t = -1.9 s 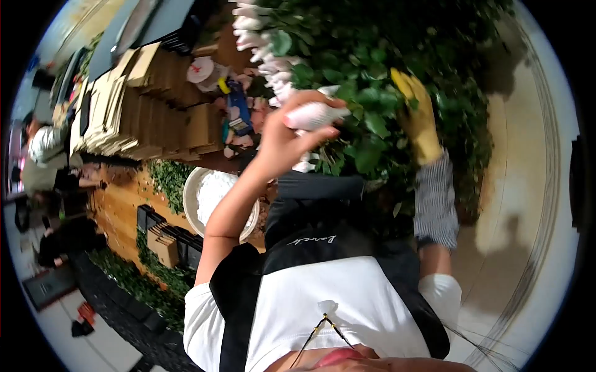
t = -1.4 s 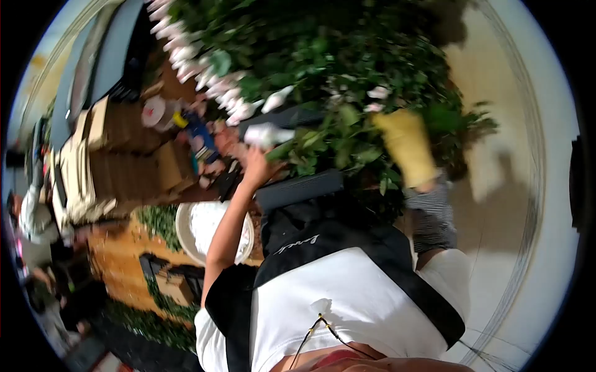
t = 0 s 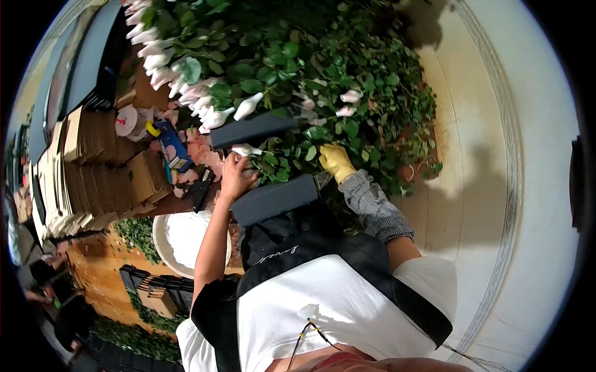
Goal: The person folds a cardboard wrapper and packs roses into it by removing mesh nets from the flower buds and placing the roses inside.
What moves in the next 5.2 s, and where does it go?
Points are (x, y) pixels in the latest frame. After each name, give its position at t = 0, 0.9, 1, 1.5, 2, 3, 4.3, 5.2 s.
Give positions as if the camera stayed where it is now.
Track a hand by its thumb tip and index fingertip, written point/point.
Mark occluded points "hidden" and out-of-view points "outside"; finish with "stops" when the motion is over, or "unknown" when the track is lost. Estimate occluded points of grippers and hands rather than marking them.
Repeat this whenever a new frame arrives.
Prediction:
pink rose with leafy stem: (279, 160) (246, 171) stops
white mesh bud net: hidden (249, 183) (250, 184) (253, 181) (202, 182) (226, 197) hidden (233, 194)
white mesh bud net: (245, 156) (245, 172) (245, 172) (245, 172) (245, 172) (224, 168) hidden hidden
white mesh bud net: hidden (238, 159) (238, 159) (238, 159) (238, 159) (238, 159) hidden (231, 187)
left hand: (254, 173)/(248, 159) (249, 182)/(241, 187) (252, 187)/(241, 189) (244, 189)/(240, 191) (191, 188)/(193, 193) (212, 174)/(216, 175) (234, 158)/(226, 158) (232, 165)/(230, 165)
right hand: (321, 156)/(320, 151) (264, 182)/(269, 176) (260, 180)/(270, 176) (265, 180)/(267, 174) (268, 176)/(269, 175) (264, 170)/(268, 165) (272, 154)/(274, 152) (252, 149)/(254, 139)

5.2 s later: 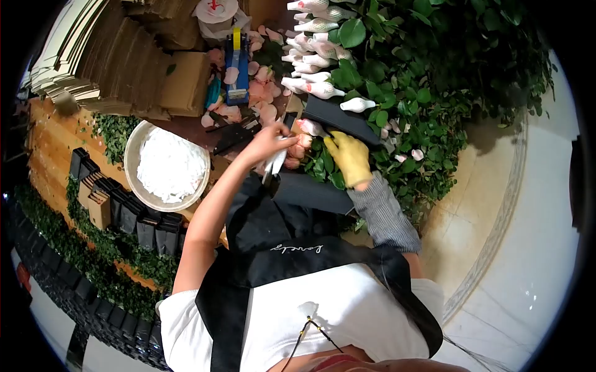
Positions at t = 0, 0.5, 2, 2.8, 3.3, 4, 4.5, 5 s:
pink rose with leafy stem: (297, 152) hidden (325, 157) (331, 169) (331, 168) (325, 165) (304, 144) (304, 144)
left hand: (295, 138)/(287, 134) (311, 130)/(302, 126) (309, 159)/(313, 143) (319, 170)/(326, 161) (327, 171)/(330, 156) (328, 168)/(344, 157) (210, 172)/(201, 166) (241, 165)/(237, 151)
right hand: (326, 140)/(331, 131) (325, 139)/(332, 137) (322, 159)/(321, 163) (332, 169)/(334, 155) (331, 170)/(334, 153) (335, 162)/(332, 162) (364, 166)/(362, 143) (419, 127)/(424, 109)

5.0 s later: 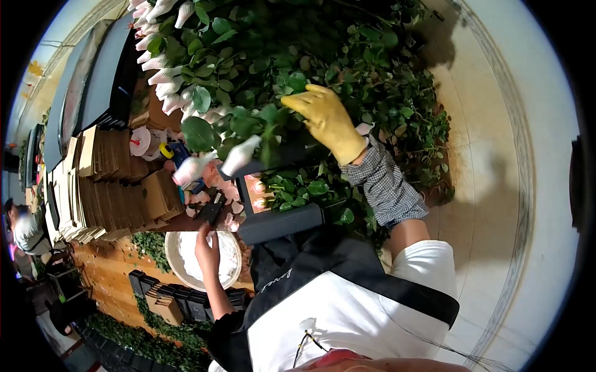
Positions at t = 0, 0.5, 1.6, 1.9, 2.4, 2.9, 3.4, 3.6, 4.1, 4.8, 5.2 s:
pink rose with leafy stem: (251, 130) (257, 116) (199, 170) (215, 204) (265, 192) (269, 209) (269, 206) (267, 207) (263, 207) stops
white mesh bud net: (192, 168) (211, 118) (146, 187) (171, 198) hidden hidden hidden hidden hidden hidden hidden
left hand: (213, 232)/(207, 224) (221, 115)/(209, 109) (161, 187)/(163, 176) (181, 210)/(181, 217) (213, 237)/(203, 217) (240, 227)/(223, 209) (274, 215)/(253, 189) (271, 220)/(249, 194) (260, 224)/(244, 212) (252, 222)/(243, 215) (250, 222)/(237, 215)
right hand: (305, 111)/(285, 98) (319, 134)/(310, 102) (283, 163)/(268, 146) (280, 203)/(262, 191) (323, 201)/(315, 191) (331, 205)/(334, 190) (293, 205)/(273, 183) (277, 213)/(265, 195) (272, 211)/(259, 198) (269, 207)/(261, 191) (272, 203)/(261, 189)

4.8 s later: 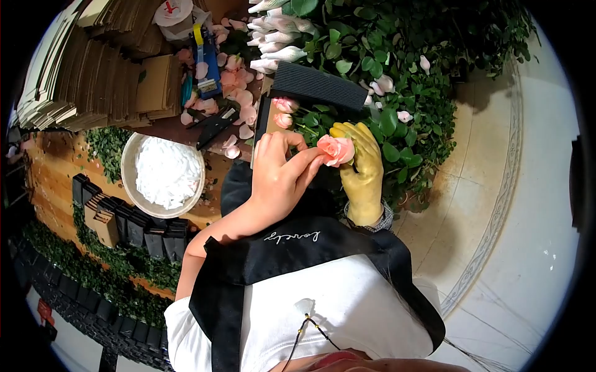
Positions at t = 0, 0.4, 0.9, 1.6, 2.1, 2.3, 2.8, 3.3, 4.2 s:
left hand: (320, 162)/(320, 151) (316, 161)/(316, 148) (314, 167)/(328, 154) (295, 155)/(306, 141) (310, 162)/(316, 159) (261, 102)/(247, 107) (317, 157)/(318, 144) (294, 148)/(295, 150) (313, 156)/(304, 155)
right hand: (335, 151)/(339, 132) (338, 149)/(340, 130) (333, 150)/(334, 132) (333, 148)/(330, 128) (334, 159)/(331, 137) (337, 160)/(335, 138) (331, 157)/(333, 137) (332, 158)/(329, 138) (334, 157)/(327, 137)

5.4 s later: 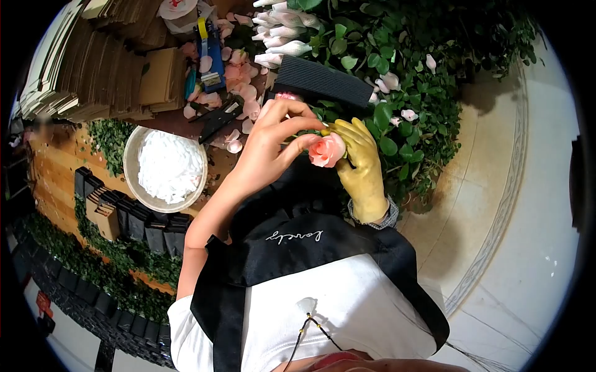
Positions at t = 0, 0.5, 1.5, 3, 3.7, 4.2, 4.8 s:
pink rose with leafy stem: (327, 150) (320, 143) (295, 124) (281, 129) (281, 129) (279, 128) (277, 125)
left hand: (312, 140)/(317, 126) (289, 146)/(283, 114) (272, 123)/(274, 124) (258, 133)/(263, 129) (249, 123)/(250, 119) (265, 127)/(264, 123) (262, 114)/(258, 124)
right hand: (335, 150)/(332, 131) (330, 148)/(326, 124) (327, 142)/(325, 134) (291, 138)/(297, 121) (285, 136)/(293, 129) stops

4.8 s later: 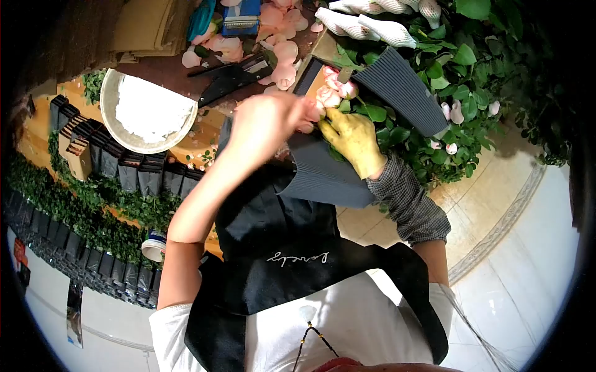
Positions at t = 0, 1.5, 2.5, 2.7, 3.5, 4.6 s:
left hand: (309, 105)/(296, 112) (341, 147)/(336, 137) (332, 141)/(324, 127) (335, 141)/(328, 125) (326, 97)/(318, 77) (329, 124)/(317, 123)
right hand: (323, 124)/(329, 116) (328, 122)/(328, 102) (344, 109)/(350, 99) (347, 114)/(348, 95) (367, 124)/(369, 103) (332, 116)/(347, 87)

